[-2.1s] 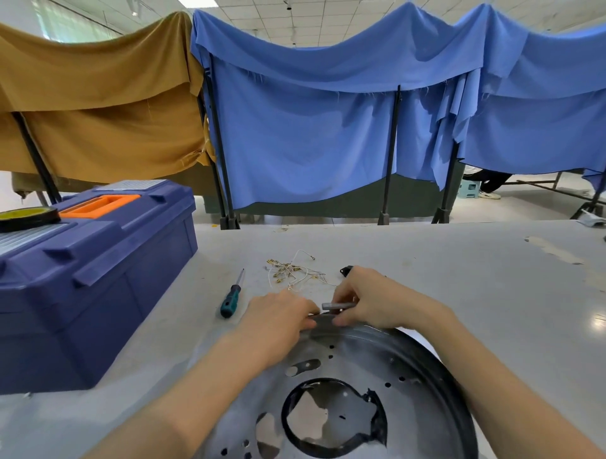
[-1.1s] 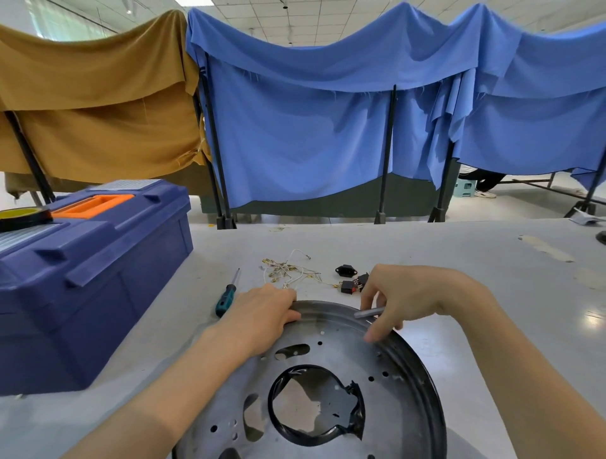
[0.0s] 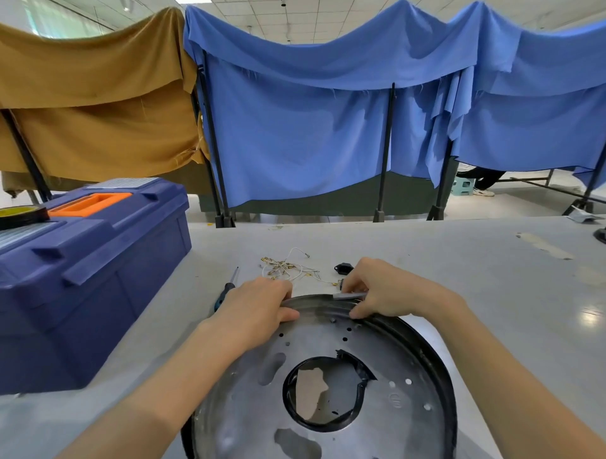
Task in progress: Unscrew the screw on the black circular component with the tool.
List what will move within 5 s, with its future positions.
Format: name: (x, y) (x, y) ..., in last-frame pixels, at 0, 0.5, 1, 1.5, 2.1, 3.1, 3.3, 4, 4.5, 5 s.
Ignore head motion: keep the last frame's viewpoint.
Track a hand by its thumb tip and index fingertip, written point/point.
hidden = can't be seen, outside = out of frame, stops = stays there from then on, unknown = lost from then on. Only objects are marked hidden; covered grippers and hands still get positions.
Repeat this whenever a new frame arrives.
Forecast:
round perforated metal plate with black rim: (324, 388) (336, 393) (337, 394) (336, 394) (337, 394) (331, 392) stops
slim silver screwdriver: (352, 296) (355, 298) (348, 246) (326, 282) (326, 286) (323, 293) (321, 297) (317, 303) (319, 302) (318, 289)
left hand: (298, 308)/(280, 306) (305, 317)/(299, 300) (317, 295)/(289, 317) (305, 288)/(281, 318) (305, 289)/(283, 319) (332, 269)/(339, 263) (331, 264)/(334, 261) (325, 259)/(308, 272) (332, 265)/(307, 273) (327, 268)/(316, 271)
right hand: (349, 313)/(350, 305) (354, 313)/(344, 307) (335, 218)/(327, 240) (320, 268)/(319, 284) (320, 272)/(320, 288) (320, 281)/(319, 296) (319, 280)/(321, 297) (308, 290)/(315, 301) (310, 290)/(322, 309) (312, 290)/(320, 311)

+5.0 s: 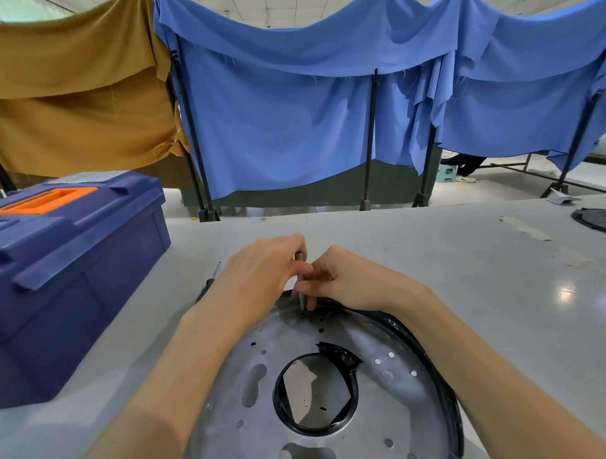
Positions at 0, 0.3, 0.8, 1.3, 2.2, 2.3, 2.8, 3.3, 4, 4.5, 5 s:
left hand: (310, 259)/(299, 263) (319, 260)/(304, 264) (314, 265)/(296, 269) (309, 258)/(299, 260) (311, 264)/(307, 250) (306, 264)/(315, 235) (303, 265)/(301, 261) (308, 266)/(294, 264) (303, 264)/(315, 244) (302, 260)/(310, 244) (315, 264)/(313, 251)
right hand: (296, 283)/(304, 305) (295, 282)/(305, 304) (288, 284)/(297, 301) (289, 283)/(304, 307) (290, 284)/(304, 303) (296, 284)/(304, 304) (291, 288)/(298, 302) (287, 292)/(297, 298) (299, 288)/(304, 299) (301, 286)/(299, 300) (300, 291)/(297, 302)

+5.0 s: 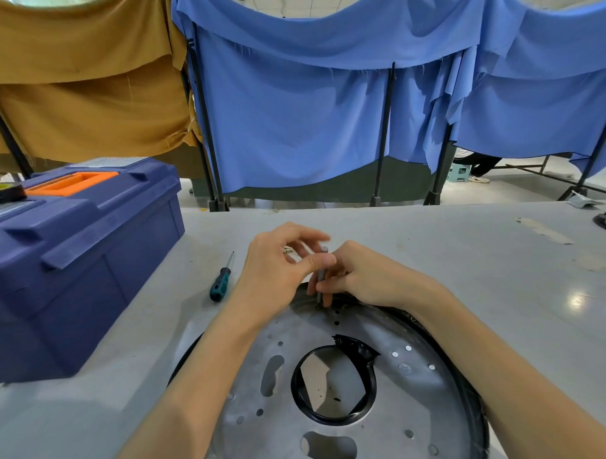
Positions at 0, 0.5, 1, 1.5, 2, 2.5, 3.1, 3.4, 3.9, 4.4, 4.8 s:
left hand: (335, 256)/(333, 243) (324, 253)/(332, 243) (322, 248)/(327, 237) (328, 253)/(331, 234) (321, 256)/(335, 241) (321, 253)/(327, 243) (327, 252)/(326, 242) (324, 256)/(320, 249) (332, 254)/(318, 247) (333, 253)/(325, 242) (325, 252)/(313, 250)

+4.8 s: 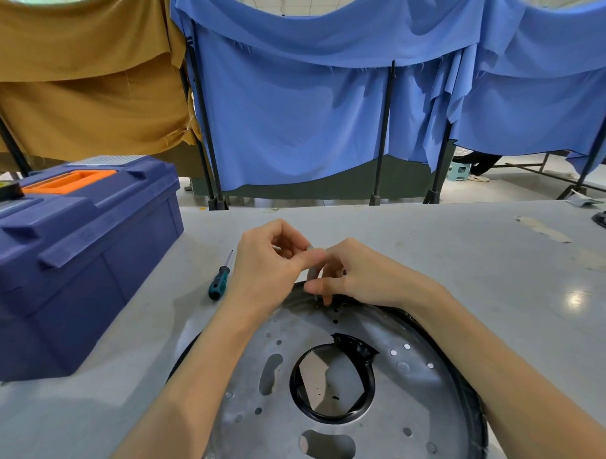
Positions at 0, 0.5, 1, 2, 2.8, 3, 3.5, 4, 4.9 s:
left hand: (324, 250)/(311, 248) (343, 259)/(322, 256) (333, 251)/(316, 254) (328, 256)/(333, 247) (326, 254)/(339, 239) (334, 250)/(321, 251) (337, 253)/(327, 246) (333, 252)/(339, 237) (327, 254)/(330, 247)
right hand: (304, 281)/(314, 289) (306, 279)/(319, 289) (306, 280)/(320, 284) (315, 274)/(330, 288) (317, 271)/(325, 285) (311, 278)/(331, 284) (314, 274)/(328, 282) (317, 277)/(328, 285) (314, 276)/(326, 286)

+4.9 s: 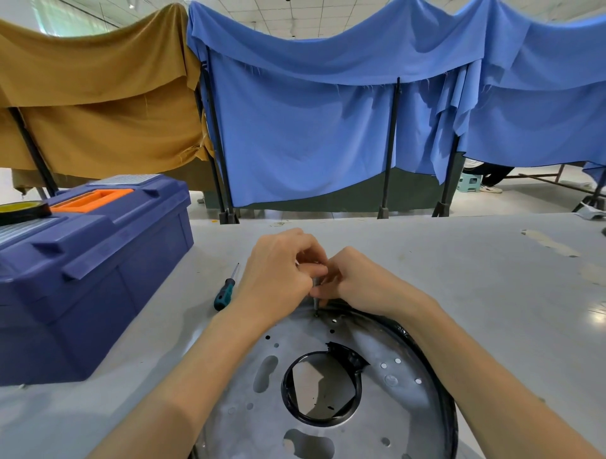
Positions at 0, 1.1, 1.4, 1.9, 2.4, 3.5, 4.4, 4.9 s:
round perforated metal plate with black rim: (323, 383) (323, 383) (323, 383) (323, 383) (323, 382) (278, 381) stops
slim silver screwdriver: (315, 286) (323, 284) (319, 287) (318, 283) (347, 257) (337, 300) stops
left hand: (323, 268)/(325, 261) (329, 268)/(332, 250) (329, 263)/(319, 259) (323, 260)/(328, 237) (307, 312)/(309, 299) (315, 305)/(314, 296) (299, 317)/(314, 300) (296, 317)/(314, 300)
right hand: (311, 289)/(322, 299) (317, 286)/(325, 295) (315, 282)/(326, 295) (314, 285)/(326, 298) (346, 266)/(339, 267) (344, 309)/(344, 312) (345, 309)/(350, 312) (345, 312)/(351, 314)

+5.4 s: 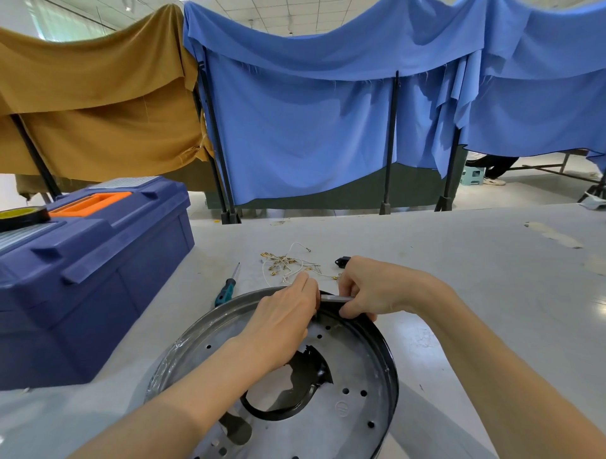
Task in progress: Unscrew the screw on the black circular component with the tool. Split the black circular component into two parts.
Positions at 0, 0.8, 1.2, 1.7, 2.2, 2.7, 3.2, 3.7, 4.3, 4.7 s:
round perforated metal plate with black rim: (279, 382) (279, 382) (280, 380) (278, 380) (279, 381) (275, 372) (283, 330) (280, 239) (209, 257) (213, 270)
slim silver screwdriver: (339, 299) (342, 299) (329, 262) (374, 282) (376, 293) (348, 265) (360, 245) (367, 229) (322, 301) (326, 313)
black plastic ring with slots: hidden hidden hidden hidden hidden hidden (178, 425) (178, 425) (178, 425) (280, 324)
left hand: (295, 317)/(313, 301) (287, 298)/(309, 288) (298, 254)/(308, 255) (297, 297)/(294, 290) (297, 297)/(292, 292) (268, 273)/(267, 282) (268, 230)/(262, 229) (335, 282)/(321, 264) (221, 287)/(222, 281) (219, 299)/(223, 288)
right hand: (343, 310)/(351, 312) (329, 317)/(355, 315) (311, 277)/(326, 282) (376, 292)/(383, 294) (376, 302)/(388, 300) (329, 271)/(355, 294) (351, 261)/(365, 281) (357, 243)/(365, 251) (305, 326)/(311, 311) (332, 321)/(338, 328)

